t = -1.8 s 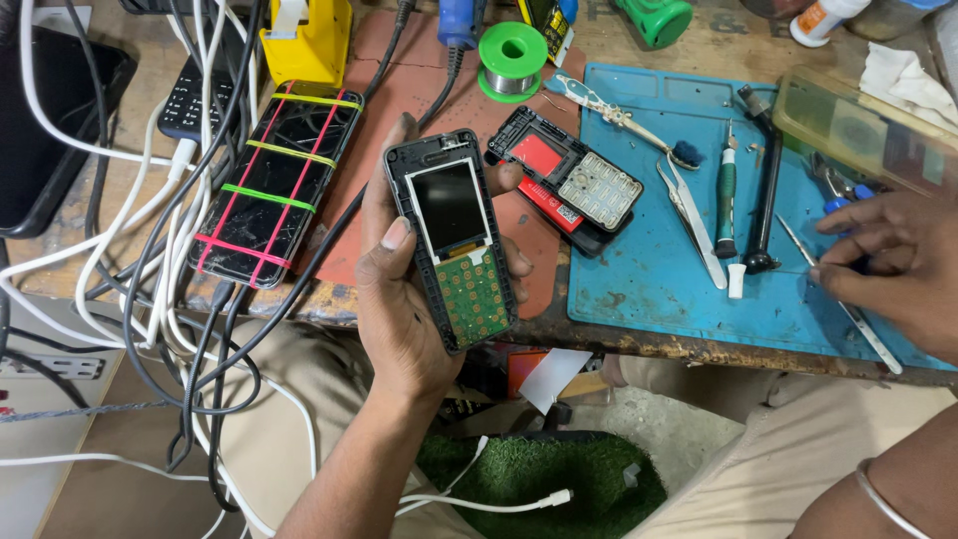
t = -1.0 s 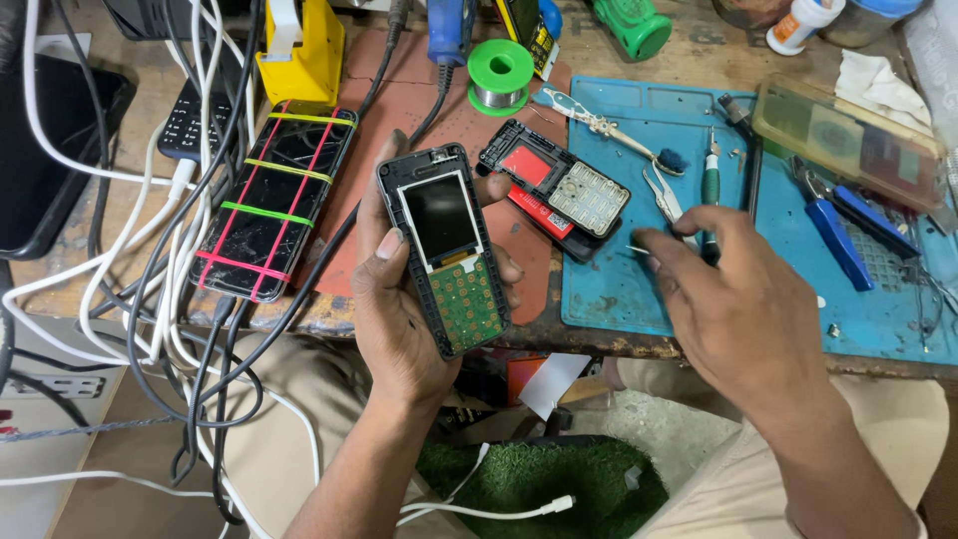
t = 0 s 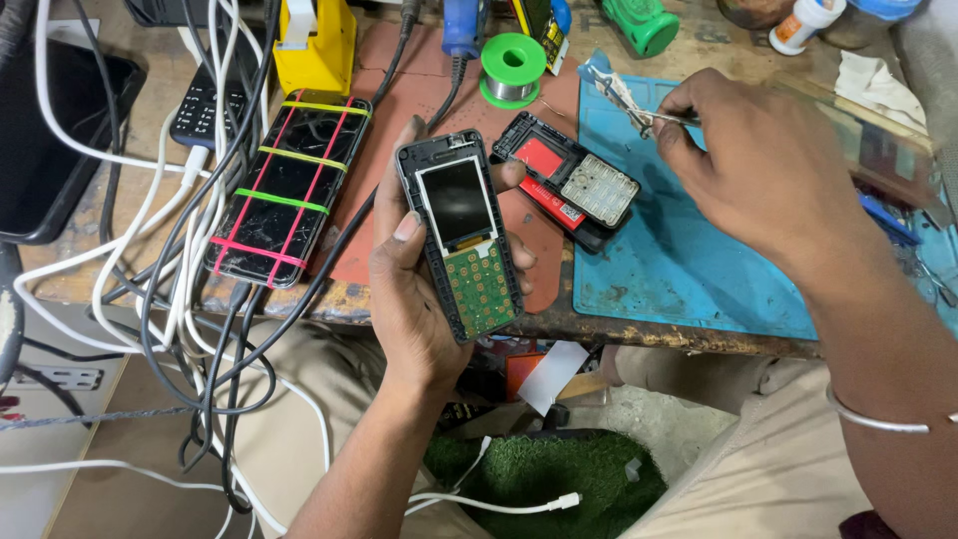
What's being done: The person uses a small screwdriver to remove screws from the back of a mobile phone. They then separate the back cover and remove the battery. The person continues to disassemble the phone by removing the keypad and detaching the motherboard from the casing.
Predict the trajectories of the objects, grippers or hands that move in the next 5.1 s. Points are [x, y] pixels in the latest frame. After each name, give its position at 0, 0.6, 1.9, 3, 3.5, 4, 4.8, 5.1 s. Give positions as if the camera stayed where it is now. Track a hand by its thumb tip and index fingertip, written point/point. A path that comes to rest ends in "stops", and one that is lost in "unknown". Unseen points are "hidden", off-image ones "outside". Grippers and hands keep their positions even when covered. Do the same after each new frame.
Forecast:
opened black keypad phone with green circuit board: [461, 235] [453, 238] [458, 238] [456, 234] [459, 236] [456, 239] [389, 220] [394, 216]
flat metal pry tool: [677, 120] hidden hidden [581, 151] [673, 105] [668, 128] [660, 171] [637, 114]
red and black phone covers with white keypad: [566, 175] [566, 175] [566, 175] [557, 167] [649, 118] [662, 118] stops
white toothbrush with blue bristles: [636, 112] [669, 142] [757, 158] stops
black angled tool: hidden [731, 119] [810, 170] [813, 128] stops
left hand: [412, 212]/[415, 122] [404, 213]/[407, 124] [409, 215]/[414, 123] [403, 213]/[407, 124] [408, 213]/[412, 124] [398, 218]/[402, 126] [324, 205]/[327, 115] [329, 196]/[333, 109]
right hand: [670, 132]/[682, 119] [671, 165]/[691, 167] [793, 157]/[824, 118] [548, 222]/[600, 128] [629, 153]/[686, 98] [603, 221]/[624, 188] [615, 186]/[628, 147] [598, 168]/[610, 97]

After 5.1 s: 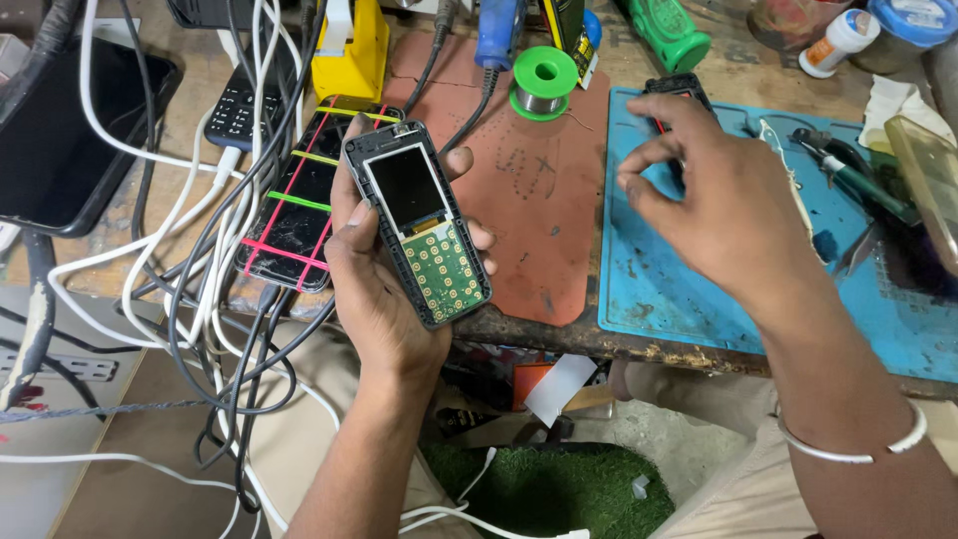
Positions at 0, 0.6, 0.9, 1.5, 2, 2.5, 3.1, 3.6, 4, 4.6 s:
opened black keypad phone with green circuit board: [418, 223] [409, 215] [410, 213] [429, 218] [434, 223] [456, 228] [510, 243] [501, 243] stops
flat metal pry tool: [663, 132] [618, 168] [573, 194] [570, 282] [647, 284] [697, 285] [767, 240] [750, 263] [743, 217] [696, 141]
left hand: [357, 201]/[362, 116] [349, 196]/[354, 114] [352, 194]/[353, 111] [367, 199]/[365, 113] [373, 206]/[372, 113] [398, 210]/[397, 122] [460, 218]/[466, 135] [446, 217]/[465, 145] [442, 219]/[458, 147] [440, 221]/[455, 142]
right hand: [621, 183]/[637, 114] [605, 188]/[655, 62] [609, 197]/[614, 95] [559, 306]/[566, 249] [573, 311]/[581, 294] [664, 352]/[671, 276] [750, 228]/[724, 236] [671, 248]/[660, 222] [660, 232]/[657, 219] [665, 249]/[667, 224]

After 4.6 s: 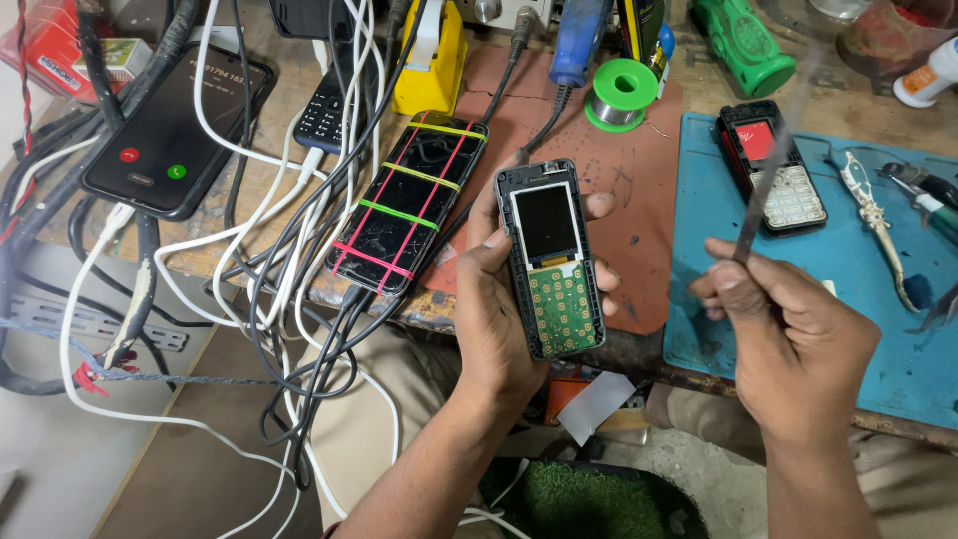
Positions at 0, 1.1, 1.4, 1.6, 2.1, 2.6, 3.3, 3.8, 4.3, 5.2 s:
opened black keypad phone with green circuit board: [551, 259] [546, 263] [546, 262] [548, 266] [545, 261] [556, 264] [587, 290] [633, 346] [550, 285] [662, 397]
flat metal pry tool: [771, 168] [790, 351] [778, 347] [778, 347] [771, 386] [746, 459] [829, 349] [852, 367] [759, 429] [864, 359]
left hand: [500, 231]/[519, 154] [492, 237]/[521, 170] [492, 233]/[520, 167] [495, 230]/[520, 160] [489, 222]/[517, 162] [502, 221]/[542, 164] [533, 247]/[574, 180] [576, 268]/[637, 241] [480, 238]/[579, 226] [656, 330]/[689, 329]
right hand: [727, 277]/[730, 250] [670, 332]/[668, 301] [659, 341]/[677, 317] [658, 343]/[678, 318] [643, 379]/[657, 351] [637, 414]/[623, 382] [744, 339]/[781, 327] [784, 336]/[810, 328] [655, 384]/[671, 357] [792, 349]/[803, 328]

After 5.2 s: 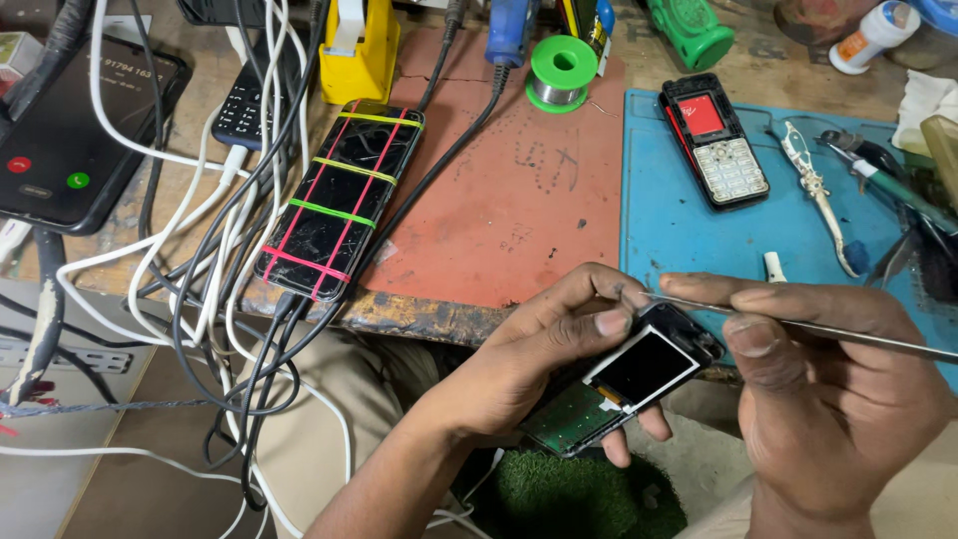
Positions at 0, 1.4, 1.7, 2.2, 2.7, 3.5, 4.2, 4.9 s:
opened black keypad phone with green circuit board: [621, 380] [482, 254] [487, 250] [520, 252] [507, 246] [503, 242] [473, 243] [466, 257]
flat metal pry tool: [808, 328] [693, 403] [709, 405] [733, 324] [687, 282] [690, 283] [693, 396] [603, 435]
left hand: [611, 314]/[645, 309] [378, 245]/[519, 206] [386, 236]/[530, 221] [431, 211]/[579, 203] [421, 197]/[560, 188] [409, 205]/[542, 178] [372, 221]/[495, 179] [360, 244]/[476, 197]
right hand: [742, 324]/[752, 302] [590, 342]/[617, 318] [596, 342]/[618, 325] [634, 331]/[646, 311] [630, 306]/[620, 296] [633, 300]/[628, 285] [576, 360]/[597, 339] [539, 380]/[549, 362]

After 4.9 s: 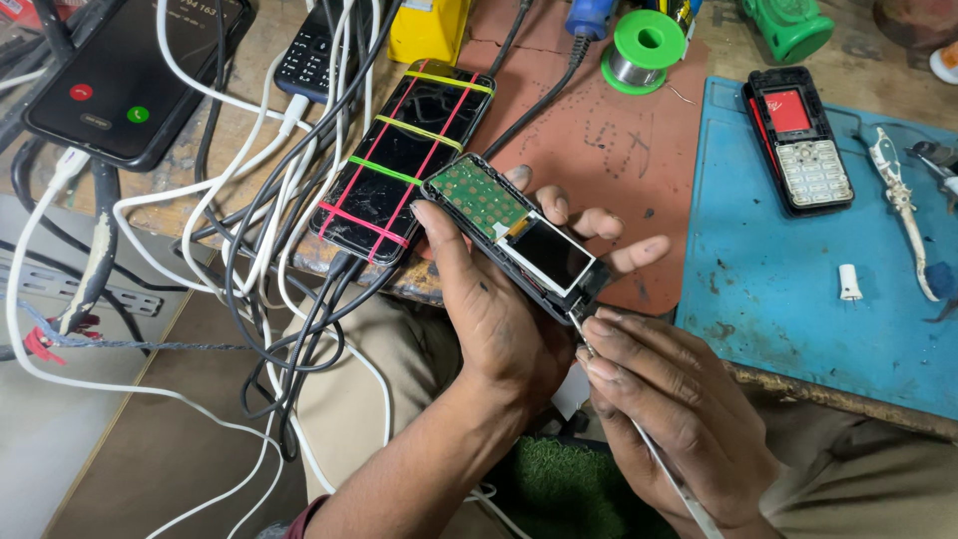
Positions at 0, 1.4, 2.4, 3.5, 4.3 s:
opened black keypad phone with green circuit board: [516, 237] [655, 292] [650, 354] [675, 246] [664, 239]
flat metal pry tool: [647, 434] [888, 304] [849, 286] [872, 321] [859, 320]
left hand: [409, 211]/[534, 176] [629, 239]/[648, 249] [677, 299]/[671, 318] [655, 313]/[654, 301] [630, 303]/[646, 261]
right hand: [581, 371]/[598, 354] [785, 298]/[742, 281] [757, 295]/[718, 260] [717, 330]/[698, 295] [704, 329]/[685, 278]

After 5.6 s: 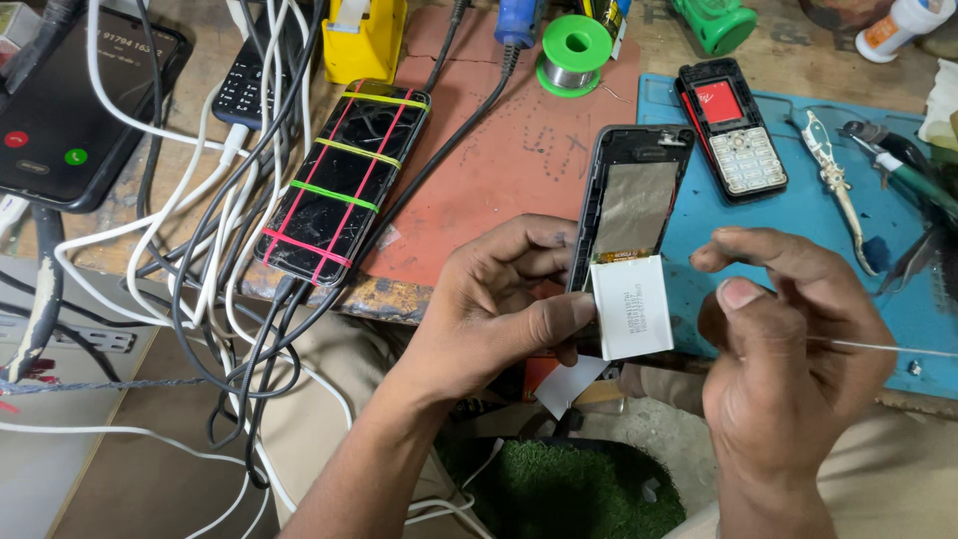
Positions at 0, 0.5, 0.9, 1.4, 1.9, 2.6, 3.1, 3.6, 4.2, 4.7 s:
opened black keypad phone with green circuit board: [629, 240] [638, 260] [636, 258] [574, 253] [604, 277] [637, 312] [620, 332] [624, 331] [600, 301] [585, 230]
flat metal pry tool: [846, 344] [797, 337] [791, 362] [873, 317] [842, 279] [828, 340] [819, 346] [817, 359] [830, 297] [849, 265]
left hand: [579, 305]/[591, 246] [590, 346]/[599, 288] [577, 339]/[588, 277] [493, 259]/[562, 237] [543, 256]/[605, 214] [602, 307]/[654, 234] [603, 346]/[667, 272] [590, 339]/[658, 270] [563, 315]/[594, 252] [519, 222]/[565, 251]
right hand: [723, 276]/[735, 240] [645, 278]/[737, 182] [684, 273]/[727, 220] [823, 300]/[783, 296] [850, 315]/[830, 312] [769, 319]/[787, 306] [783, 339]/[786, 302] [814, 361]/[798, 348] [853, 295]/[816, 292] [757, 292]/[720, 278]

